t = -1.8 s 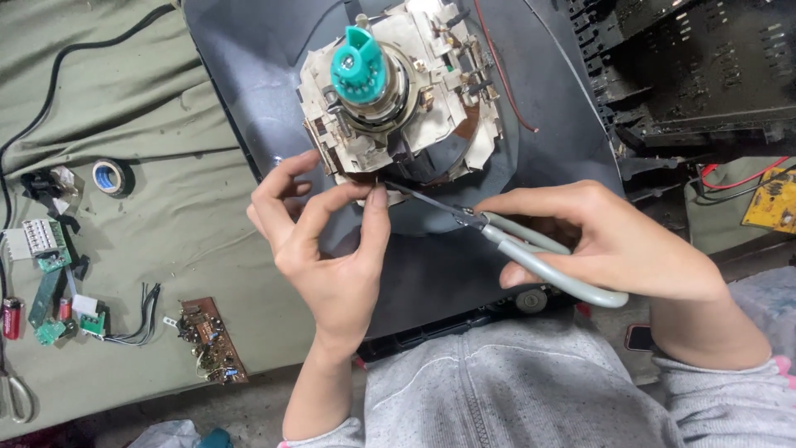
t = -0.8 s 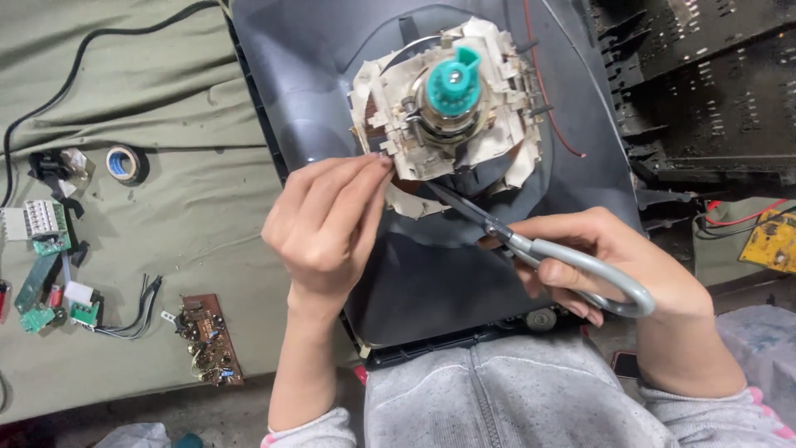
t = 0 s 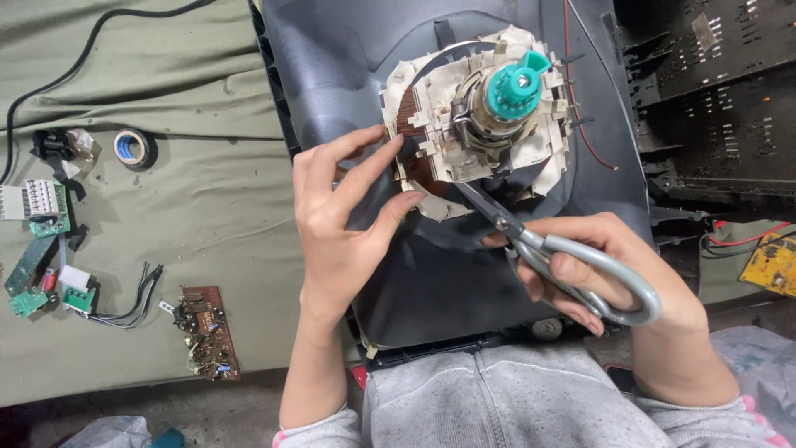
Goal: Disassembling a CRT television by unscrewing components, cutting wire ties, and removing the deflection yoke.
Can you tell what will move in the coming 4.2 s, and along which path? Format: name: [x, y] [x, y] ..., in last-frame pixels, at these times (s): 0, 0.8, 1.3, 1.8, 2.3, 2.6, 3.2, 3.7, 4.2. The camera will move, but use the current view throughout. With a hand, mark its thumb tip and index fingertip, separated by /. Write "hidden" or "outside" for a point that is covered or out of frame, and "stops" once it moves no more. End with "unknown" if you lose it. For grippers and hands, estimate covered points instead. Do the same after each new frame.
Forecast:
large scissors with grey handles: [542, 249] [530, 227] [519, 228] [517, 236] [535, 230] [523, 262] [524, 276] [547, 283] [602, 279]
left hand: [423, 195]/[399, 141] [420, 202]/[405, 140] [417, 204]/[409, 156] [418, 205]/[409, 153] [422, 210]/[411, 160] [421, 210]/[410, 160] [416, 208]/[398, 155] [437, 189]/[410, 149] [420, 180]/[414, 170]
right hand: [548, 259]/[496, 242] [527, 244]/[486, 231] [515, 246]/[476, 229] [513, 241]/[468, 230] [529, 248]/[506, 249] [522, 284]/[480, 255] [518, 301]/[487, 259] [542, 325]/[522, 261] [601, 295]/[555, 254]

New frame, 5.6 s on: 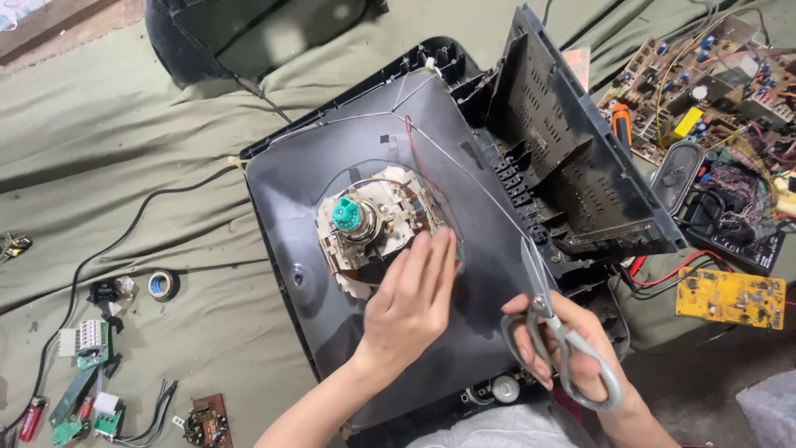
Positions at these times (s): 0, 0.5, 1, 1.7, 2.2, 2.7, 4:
large scissors with grey handles: [550, 326] [552, 309] [534, 284] [510, 279] [496, 242] [555, 279] [584, 296]
left hand: [449, 258]/[445, 233] [474, 261]/[474, 260] [481, 284]/[476, 275] [381, 248]/[364, 198] [383, 245]/[363, 202] [385, 243]/[363, 198] [382, 237]/[358, 193]
right hand: [590, 355]/[508, 305] [590, 339]/[515, 298] [553, 301]/[504, 282] [522, 302]/[494, 263] [504, 286]/[540, 228] [564, 320]/[586, 287] [660, 294]/[644, 280]

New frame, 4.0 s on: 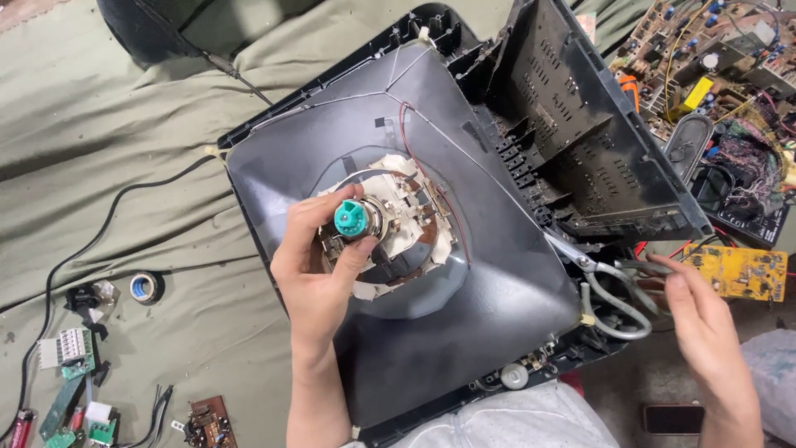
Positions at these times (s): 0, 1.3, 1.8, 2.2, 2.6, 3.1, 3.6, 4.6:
left hand: [379, 243]/[350, 196] [379, 275]/[345, 232] [376, 268]/[348, 232] [373, 275]/[328, 173] [350, 256]/[332, 178] [350, 244]/[331, 205] [350, 245]/[323, 186] [366, 266]/[303, 192]
right hand: [673, 280]/[653, 263] [390, 231]/[371, 210] [385, 213]/[369, 210] [367, 284]/[388, 204] [374, 267]/[383, 196] [390, 238]/[379, 196] [381, 244]/[379, 202] [377, 250]/[371, 177]

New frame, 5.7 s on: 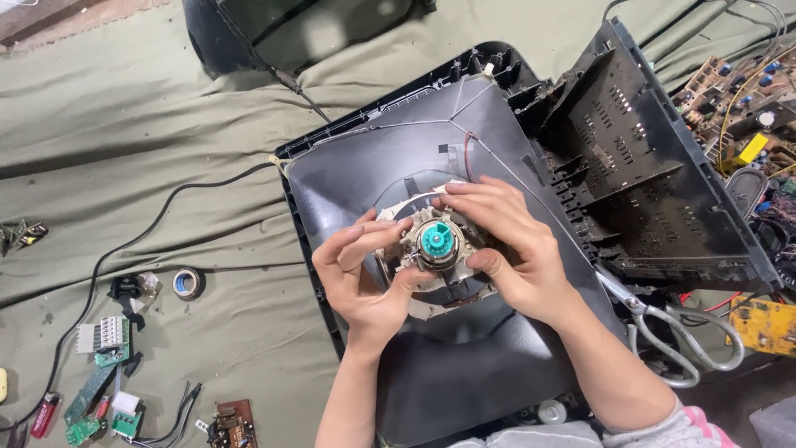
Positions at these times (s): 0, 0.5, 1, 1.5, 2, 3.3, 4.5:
left hand: [435, 272]/[359, 226] [402, 264]/[360, 223] [402, 241]/[385, 215] [467, 286]/[397, 221] [437, 274]/[408, 221] [418, 278]/[385, 247] [393, 245]/[354, 193]
right hand: [465, 265]/[446, 199] [464, 269]/[446, 207] [462, 255]/[455, 201] [468, 259]/[480, 181] [471, 266]/[483, 187] [460, 264]/[447, 205] [459, 268]/[454, 213]

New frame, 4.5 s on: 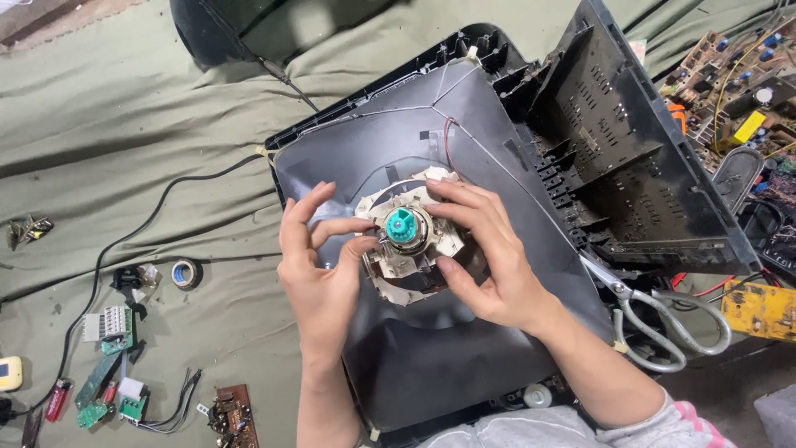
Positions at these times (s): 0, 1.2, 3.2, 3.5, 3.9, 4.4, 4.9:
left hand: [373, 242]/[329, 191] [374, 244]/[339, 203] [393, 293]/[357, 266] [391, 291]/[357, 264] [387, 289]/[354, 261] [398, 287]/[369, 261] [404, 277]/[389, 256]
right hand: [437, 265]/[429, 209] [438, 261]/[426, 207] outside outside outside outside unknown

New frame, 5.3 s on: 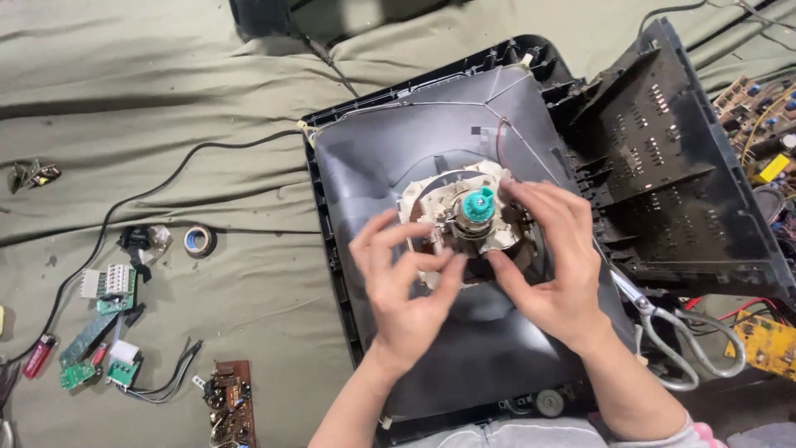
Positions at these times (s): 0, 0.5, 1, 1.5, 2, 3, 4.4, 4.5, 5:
left hand: [458, 260]/[447, 263] [436, 232]/[415, 163] [426, 203]/[433, 143] [408, 235]/[440, 199] [384, 236]/[390, 162] [415, 245]/[398, 177] [379, 245]/[388, 193] [387, 251]/[396, 198] [447, 298]/[429, 241]
right hand: [492, 256]/[510, 191] [453, 265]/[493, 196] [475, 261]/[509, 201] [491, 239]/[501, 225] [494, 241]/[505, 244] [515, 229]/[516, 205] [522, 239]/[491, 189] [524, 235]/[493, 190] [516, 240]/[489, 194]

